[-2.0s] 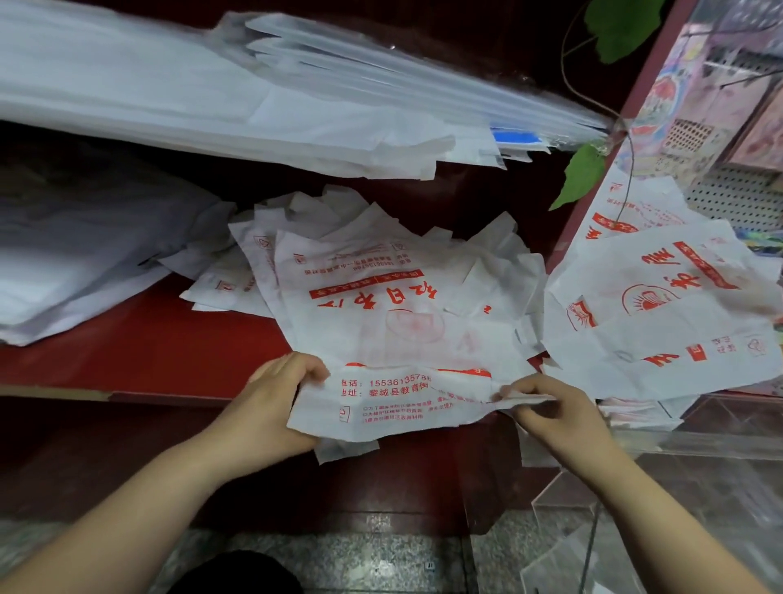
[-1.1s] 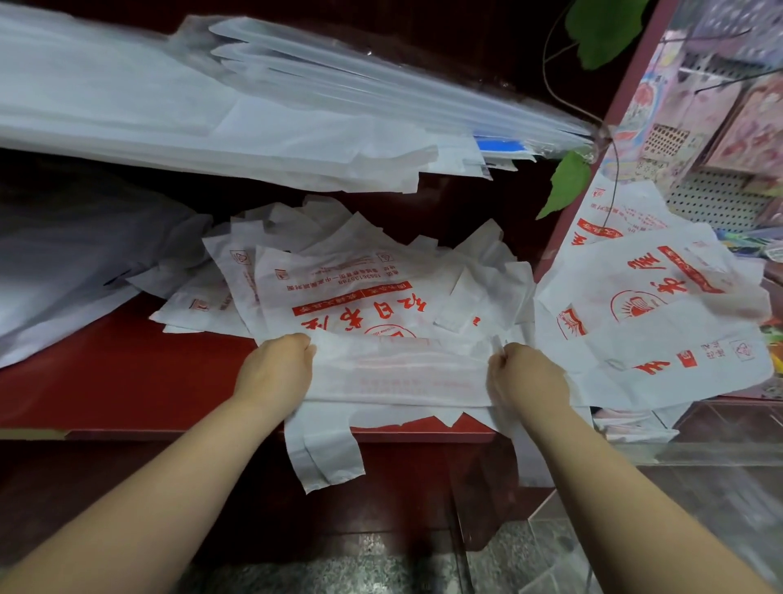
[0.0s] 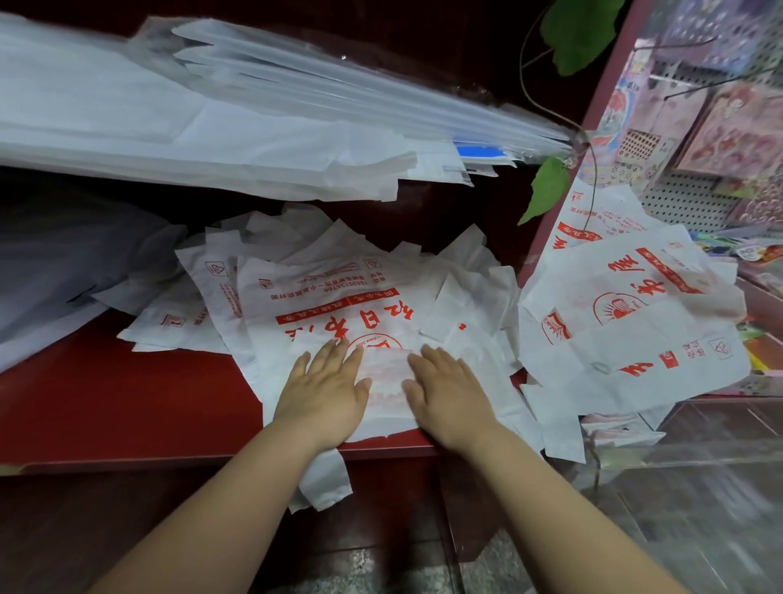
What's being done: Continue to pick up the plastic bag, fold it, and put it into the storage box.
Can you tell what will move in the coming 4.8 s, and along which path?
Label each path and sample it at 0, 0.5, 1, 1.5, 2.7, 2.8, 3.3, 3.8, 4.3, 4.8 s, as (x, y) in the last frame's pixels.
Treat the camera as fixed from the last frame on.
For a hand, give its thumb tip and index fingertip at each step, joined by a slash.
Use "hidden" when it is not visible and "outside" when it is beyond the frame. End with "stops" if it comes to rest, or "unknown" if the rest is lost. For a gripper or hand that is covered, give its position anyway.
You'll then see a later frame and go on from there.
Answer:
white plastic bag with red print (first): (387, 382) (374, 375) (378, 370) (409, 414) (410, 378) (418, 380) (418, 377) (417, 382) (417, 388) (422, 389)
left hand: (364, 366)/(359, 328) (327, 348)/(320, 310) (326, 342)/(321, 355) (356, 449)/(363, 415) (400, 370)/(373, 317) (428, 384)/(413, 329) (416, 402)/(415, 354) (409, 410)/(415, 352) (393, 377)/(402, 370) (419, 386)/(414, 350)
right hand: (405, 370)/(406, 338) (444, 414)/(435, 409) (461, 389)/(455, 377) (411, 484)/(399, 435) (437, 369)/(461, 379) (436, 367)/(459, 379) (429, 385)/(430, 358) (445, 418)/(425, 402) (446, 386)/(448, 398) (450, 374)/(457, 345)

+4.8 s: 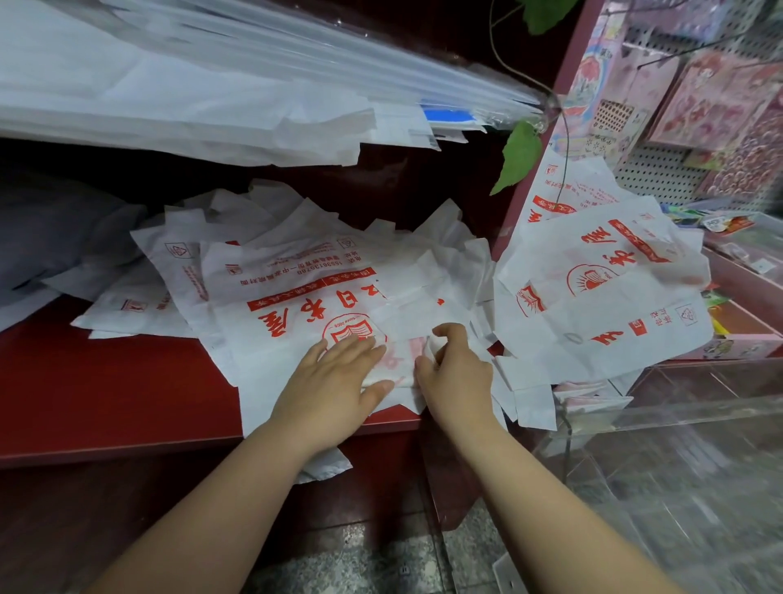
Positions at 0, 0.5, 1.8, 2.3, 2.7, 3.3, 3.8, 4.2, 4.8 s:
white plastic bag with red print (first): (398, 365) (388, 366) (594, 441) (562, 495) (528, 492) (522, 519) (642, 474) (681, 506) (641, 520)
left hand: (393, 362)/(389, 326) (388, 368)/(387, 318) (501, 403)/(511, 389) (481, 448)/(471, 394) (498, 464)/(507, 437) (512, 475)/(519, 459) (552, 429)/(561, 414) (618, 430)/(617, 427) (611, 477)/(607, 478)
right hand: (425, 349)/(432, 320) (405, 376)/(386, 336) (577, 442)/(584, 430) (535, 423)/(562, 443) (499, 400)/(520, 415) (510, 427)/(505, 398) (592, 474)/(603, 455) (649, 474)/(636, 446) (642, 490)/(616, 457)

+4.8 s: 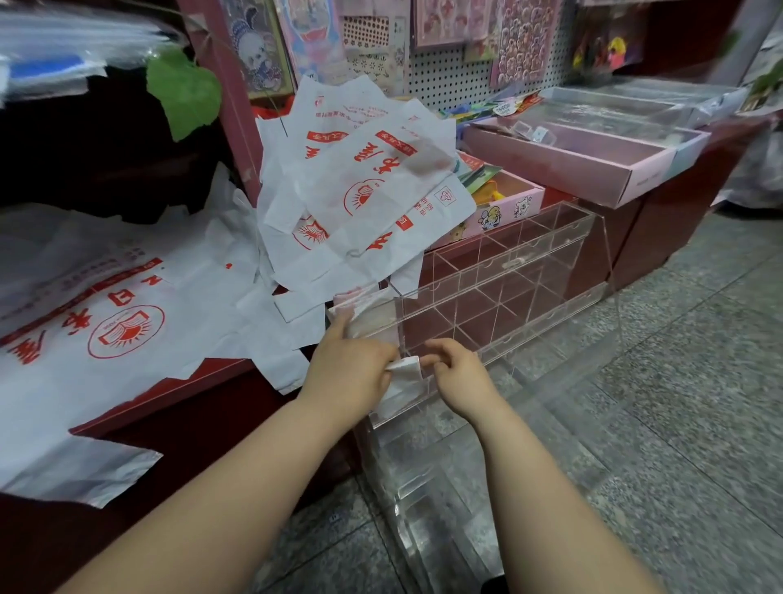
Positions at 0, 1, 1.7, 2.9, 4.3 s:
white plastic bag with red print (first): (401, 386) (390, 401) hidden (410, 382) (410, 382)
white plastic bag with red print (second): (113, 328) (113, 328) (113, 328) (113, 353) (170, 429)
left hand: (388, 361)/(393, 362) (353, 379)/(354, 325) (49, 391)/(19, 362) outside/(10, 375) outside
right hand: (438, 361)/(420, 342) (410, 372)/(387, 366) (172, 355)/(184, 332) (138, 251)/(125, 250) (258, 382)/(265, 386)

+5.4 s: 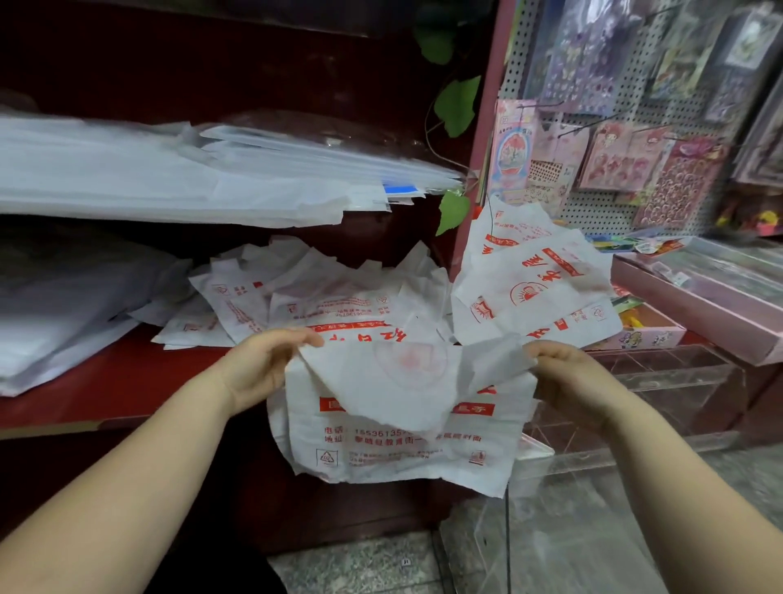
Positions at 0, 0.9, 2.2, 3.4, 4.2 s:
white plastic bag with red print (second): (404, 398) (406, 352) (406, 366) (366, 416) (361, 397)
left hand: (321, 339)/(323, 350) (298, 284)/(301, 264) (307, 300)/(331, 303) (297, 379)/(309, 388) (276, 358)/(266, 349)
right hand: (511, 368)/(507, 371) (508, 311)/(502, 302) (509, 310)/(506, 311) (433, 411)/(421, 413) (449, 379)/(444, 369)

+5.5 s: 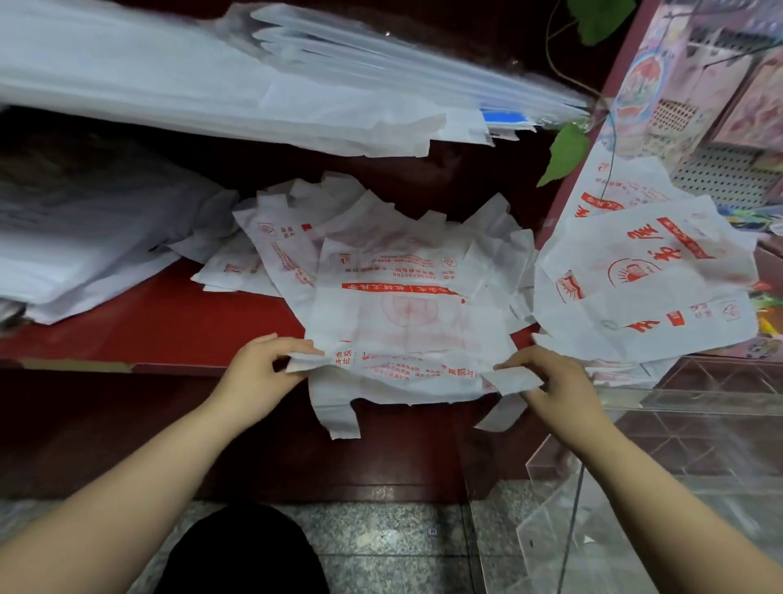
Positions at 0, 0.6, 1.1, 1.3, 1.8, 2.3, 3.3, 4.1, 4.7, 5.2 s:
white plastic bag with red print (second): (404, 349) (402, 336) (412, 337) (422, 338) (413, 338) (405, 339) (419, 347) (409, 328) (407, 332) (404, 326)
left hand: (312, 360)/(328, 350) (311, 299)/(304, 330) (366, 307)/(361, 268) (384, 324)/(382, 294) (383, 327)/(382, 295) (391, 324)/(374, 308) (377, 406)/(411, 364) (396, 354)/(362, 308) (415, 377)/(411, 360) (411, 373)/(401, 358)
right hand: (505, 371)/(495, 371) (502, 331)/(506, 354) (496, 334)/(503, 350) (502, 332)/(508, 299) (442, 335)/(442, 308) (474, 371)/(471, 371) (461, 398)/(437, 378) (433, 298)/(447, 317) (423, 301)/(431, 313) (416, 352)/(410, 341)

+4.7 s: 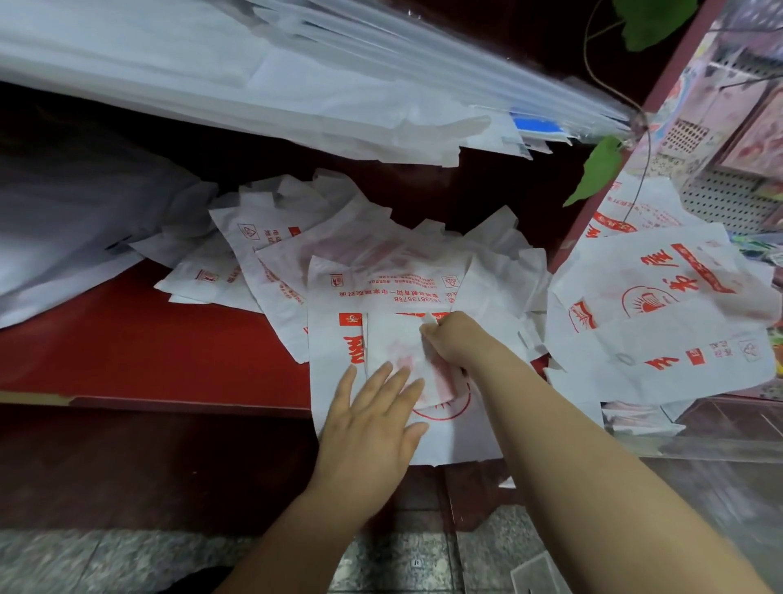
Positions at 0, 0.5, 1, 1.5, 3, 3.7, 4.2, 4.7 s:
white plastic bag with red print (second): (407, 360) (407, 357) (409, 358) (428, 398) (402, 391) (399, 367) (395, 366) (454, 387)
left hand: (419, 420)/(412, 394) (414, 413)/(400, 391) (408, 411)/(411, 392) (413, 411)/(410, 392) (424, 397)/(380, 377) (381, 391)/(365, 397) (378, 397)/(362, 386) (454, 386)/(459, 368)
right hand: (426, 325)/(433, 337) (423, 392)/(413, 373) (451, 404)/(438, 392) (460, 416)/(446, 397) (424, 425)/(416, 381) (431, 363)/(436, 341) (414, 373)/(412, 354) (461, 400)/(484, 402)

